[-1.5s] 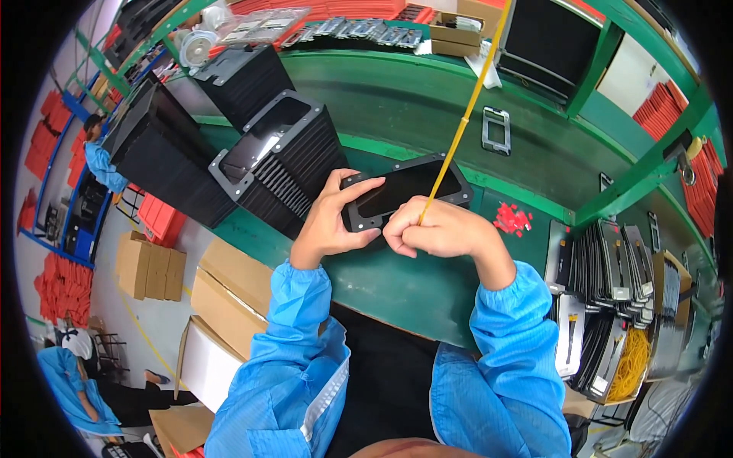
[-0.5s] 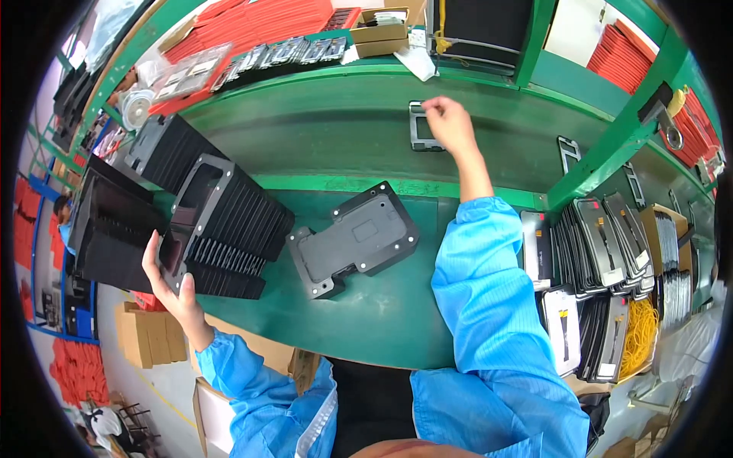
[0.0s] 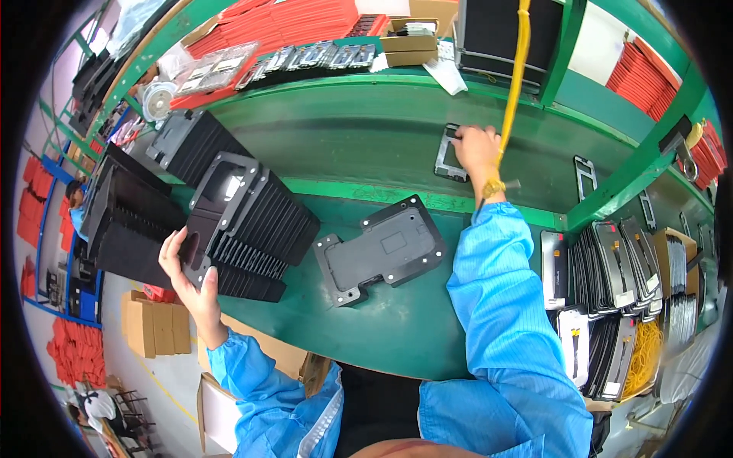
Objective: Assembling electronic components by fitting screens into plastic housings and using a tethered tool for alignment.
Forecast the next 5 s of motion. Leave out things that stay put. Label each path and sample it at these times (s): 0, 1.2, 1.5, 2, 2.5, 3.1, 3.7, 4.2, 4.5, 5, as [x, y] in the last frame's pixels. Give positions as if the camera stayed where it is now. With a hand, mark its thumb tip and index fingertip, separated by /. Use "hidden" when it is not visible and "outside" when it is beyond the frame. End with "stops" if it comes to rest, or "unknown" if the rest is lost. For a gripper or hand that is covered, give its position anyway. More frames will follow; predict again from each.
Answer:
silver phone housing frame: [455, 153] [358, 272] [359, 269] [373, 260] [390, 261] stops
phone screen with flex cable: [553, 269] [553, 269] [553, 269] [553, 269] [553, 269] [538, 257] [509, 240] [435, 305] [429, 307] [407, 297]
left hand: [214, 266]/[182, 230] [228, 259]/[191, 221] [227, 258]/[190, 220] [224, 252]/[187, 216] [213, 245]/[182, 216] [212, 246]/[182, 217] [256, 311]/[204, 299] [415, 319]/[438, 289] [413, 319]/[431, 293] [375, 306]/[420, 286]
right hand: [460, 141]/[462, 137] [405, 230]/[420, 229] [406, 242]/[415, 231] [415, 239]/[419, 175] [523, 242]/[556, 226] [518, 245]/[552, 230] [527, 226]/[529, 213] [460, 265]/[444, 250] [459, 267]/[454, 250] [494, 227]/[499, 219]

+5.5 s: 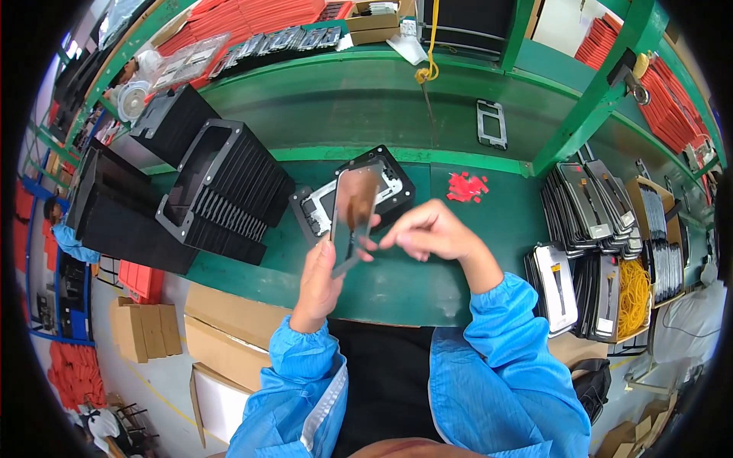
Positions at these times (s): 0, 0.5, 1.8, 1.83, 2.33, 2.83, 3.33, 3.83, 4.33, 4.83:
metal pick tool on yellow tether: [425, 82] [425, 82] [425, 82] [425, 82] [425, 82] [425, 82] [425, 82] [425, 82] [366, 220] [351, 259]
phone screen with flex cable: [354, 218] [332, 187] [362, 185] [361, 185] [358, 193] [353, 194] [353, 197] [354, 194] [352, 195] [343, 197]
left hand: [323, 237]/[352, 208] [320, 223]/[311, 175] [350, 216]/[336, 161] [349, 216]/[336, 162] [318, 232]/[309, 191] [317, 230]/[310, 193] [319, 234]/[310, 196] [321, 233]/[294, 187] [331, 239]/[330, 198] [337, 247]/[327, 198]
right hand: [401, 233]/[380, 222] [404, 143]/[382, 130] [384, 180]/[371, 138] [384, 181]/[370, 139] [388, 179]/[371, 151] [395, 179]/[377, 155] [398, 177]/[373, 150] [427, 131]/[413, 116] [357, 234]/[385, 251] [335, 274]/[361, 266]

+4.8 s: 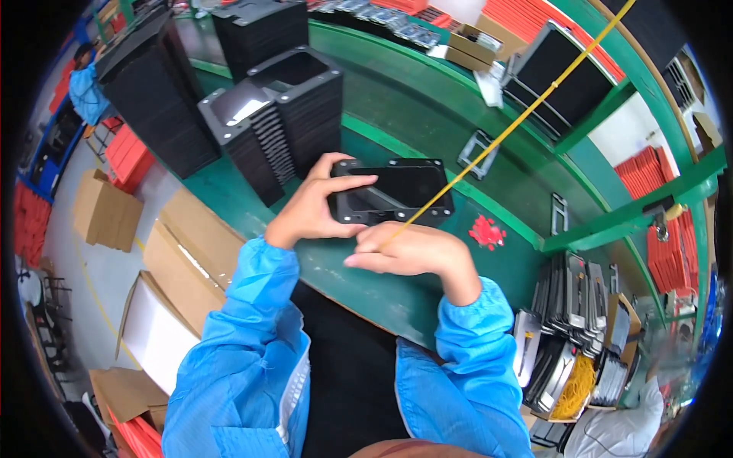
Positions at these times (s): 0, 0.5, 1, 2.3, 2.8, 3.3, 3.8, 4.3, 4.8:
metal pick tool on yellow tether: [378, 247] [526, 196] [544, 133] stops
black fixture plate: [391, 190] [356, 160] [271, 87] stops
silver phone housing frame: [478, 153] [478, 153] [459, 147] [386, 192] stops
phone screen with flex cable: [391, 188] [359, 154] [274, 82] stops
phone screen with flex cable: [526, 346] [526, 346] [526, 346] [526, 346] [526, 346] [511, 349] [483, 312] [513, 281] [538, 262]
stack of phone screens: [523, 348] [523, 348] [523, 348] [523, 348] [523, 348] [506, 351] [479, 318] [510, 287] [535, 267]
left hand: [359, 228]/[375, 181] [328, 213]/[352, 156] [245, 134]/[233, 85] [381, 224]/[367, 187] [385, 289]/[401, 280] [429, 359]/[457, 326] [434, 350]/[476, 315] [474, 315]/[504, 279] [508, 300]/[532, 266]
right hand: [353, 254]/[376, 258] [515, 190]/[487, 225] [485, 134]/[482, 131] [406, 197]/[417, 199] [518, 338]/[546, 327] [521, 333]/[524, 348] [444, 359]/[497, 321] [479, 329]/[527, 299] [527, 298]/[552, 282]

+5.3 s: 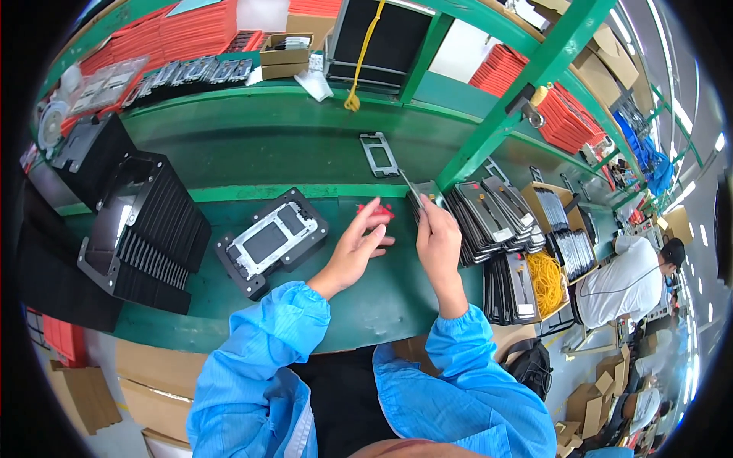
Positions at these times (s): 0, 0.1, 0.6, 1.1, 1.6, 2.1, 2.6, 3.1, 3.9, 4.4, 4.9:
metal pick tool on yellow tether: [352, 105] [352, 105] [352, 105] [352, 105] [352, 105] [352, 105] [352, 105] [352, 105] [299, 250] [298, 265] [294, 276]
black fixture plate: [273, 240] [273, 240] [273, 240] [273, 240] [273, 240] [278, 240] [275, 235] [270, 241] [270, 239] [270, 239] [122, 215]
phone screen with flex cable: [415, 195] [371, 203] [318, 182] [273, 153] [261, 231] [273, 221] [275, 228] [270, 239] [268, 238] [270, 236] [121, 211]
left hand: [381, 229]/[379, 207] [374, 223]/[371, 198] [288, 193]/[329, 173] [262, 188]/[261, 152] [264, 255]/[230, 201] [279, 243]/[247, 193] [276, 255]/[250, 201] [252, 263]/[227, 216] [259, 281]/[248, 241] [265, 287]/[249, 239] [139, 280]/[105, 231]
right hand: [414, 220]/[417, 201] [391, 227]/[388, 207] [339, 195]/[332, 180] [324, 173]/[312, 177] [308, 180]/[286, 173] [304, 198]/[285, 180] [300, 224]/[281, 181] [303, 224]/[283, 184] [327, 250]/[321, 277] [294, 283]/[301, 296] [292, 291]/[300, 300]

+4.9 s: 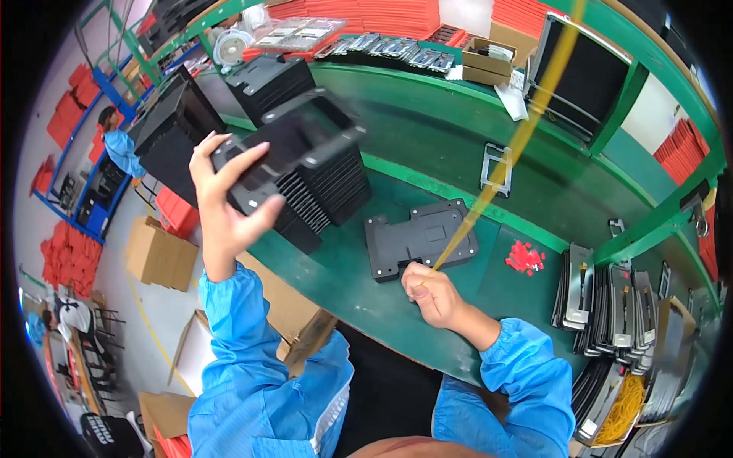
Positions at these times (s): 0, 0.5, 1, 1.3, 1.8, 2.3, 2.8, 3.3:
metal pick tool on yellow tether: [426, 276] [529, 145] [522, 151] stops
silver phone housing frame: [496, 169] [496, 169] [485, 166] [506, 171] [421, 229] [425, 229] stops
phone screen with flex cable: [580, 284] [580, 284] [580, 284] [580, 284] [580, 284] [580, 284] [575, 284] [588, 265]
left hand: [280, 205]/[265, 152] [377, 277]/[382, 213] [395, 291]/[395, 211] [408, 282]/[390, 198] [406, 280]/[381, 195] [402, 278]/[404, 237] [396, 275]/[399, 229] [397, 278]/[394, 219]
right hand: [416, 288]/[417, 298] [507, 144]/[488, 157] [488, 166]/[491, 158] [515, 170]/[523, 172] [442, 225]/[453, 223] [446, 214]/[461, 204] [574, 253]/[578, 243] [586, 233]/[589, 224]

